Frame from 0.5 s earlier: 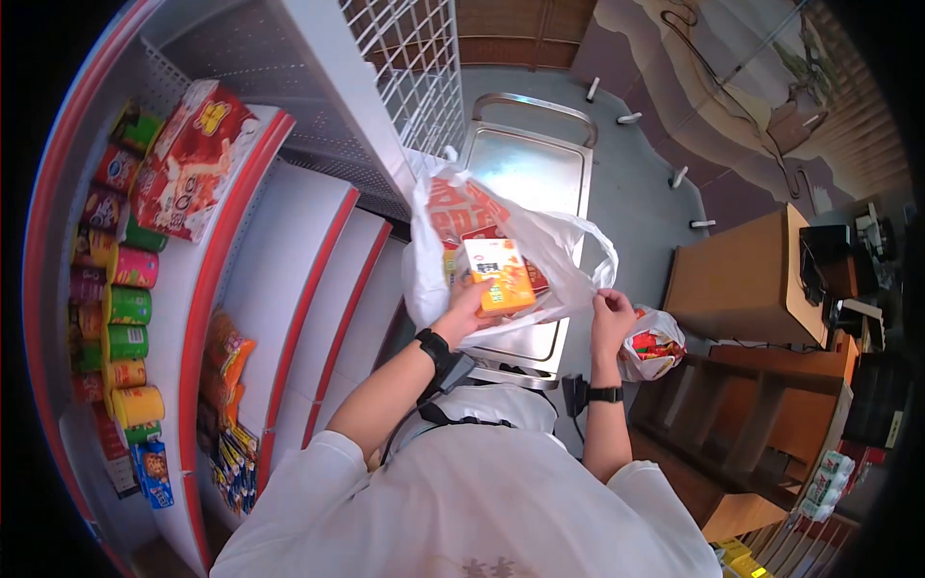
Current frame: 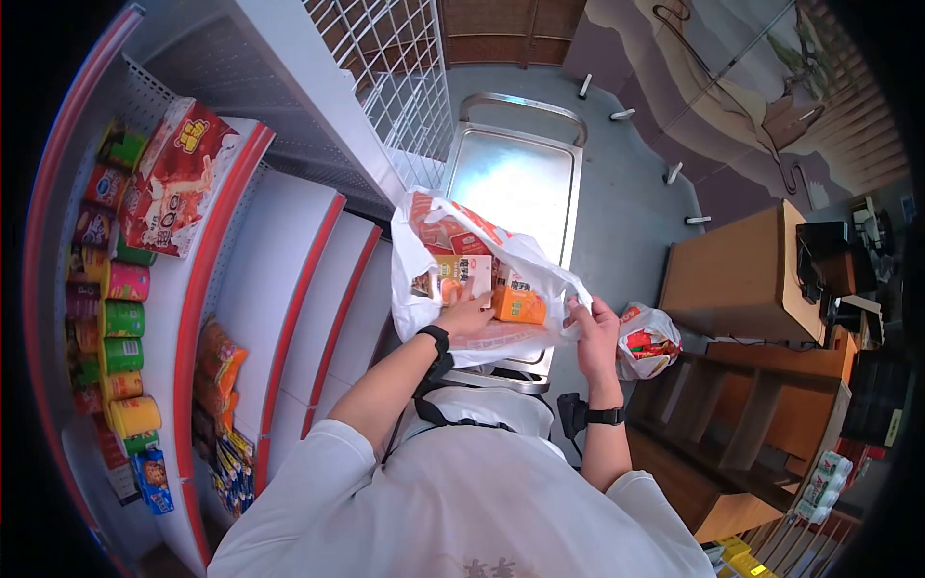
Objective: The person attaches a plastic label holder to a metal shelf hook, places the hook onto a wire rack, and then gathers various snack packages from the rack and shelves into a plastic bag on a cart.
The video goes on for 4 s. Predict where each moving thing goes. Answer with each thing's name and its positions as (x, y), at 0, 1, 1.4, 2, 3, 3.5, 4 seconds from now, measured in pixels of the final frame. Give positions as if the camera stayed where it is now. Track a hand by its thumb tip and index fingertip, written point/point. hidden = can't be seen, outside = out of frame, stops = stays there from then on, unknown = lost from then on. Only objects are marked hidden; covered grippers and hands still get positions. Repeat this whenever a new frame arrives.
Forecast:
white plastic bag with orange print: (477, 277) (445, 304) (461, 299) (460, 295) (459, 303) (487, 299) (484, 277)
large red snack box: (176, 176) (176, 176) (176, 176) (182, 168) (269, 255) (477, 287) (468, 246)
left hand: (494, 316)/(487, 291) (360, 348)/(334, 320) (307, 333)/(286, 309) (161, 223)/(120, 196) (245, 372)/(172, 264) (454, 325)/(451, 276) (450, 274)/(445, 229)
right hand: (573, 303)/(568, 302) (531, 298)/(547, 270) (551, 274)/(555, 255) (591, 301)/(623, 261) (590, 263)/(585, 260) (602, 290)/(591, 293) (570, 292)/(554, 300)

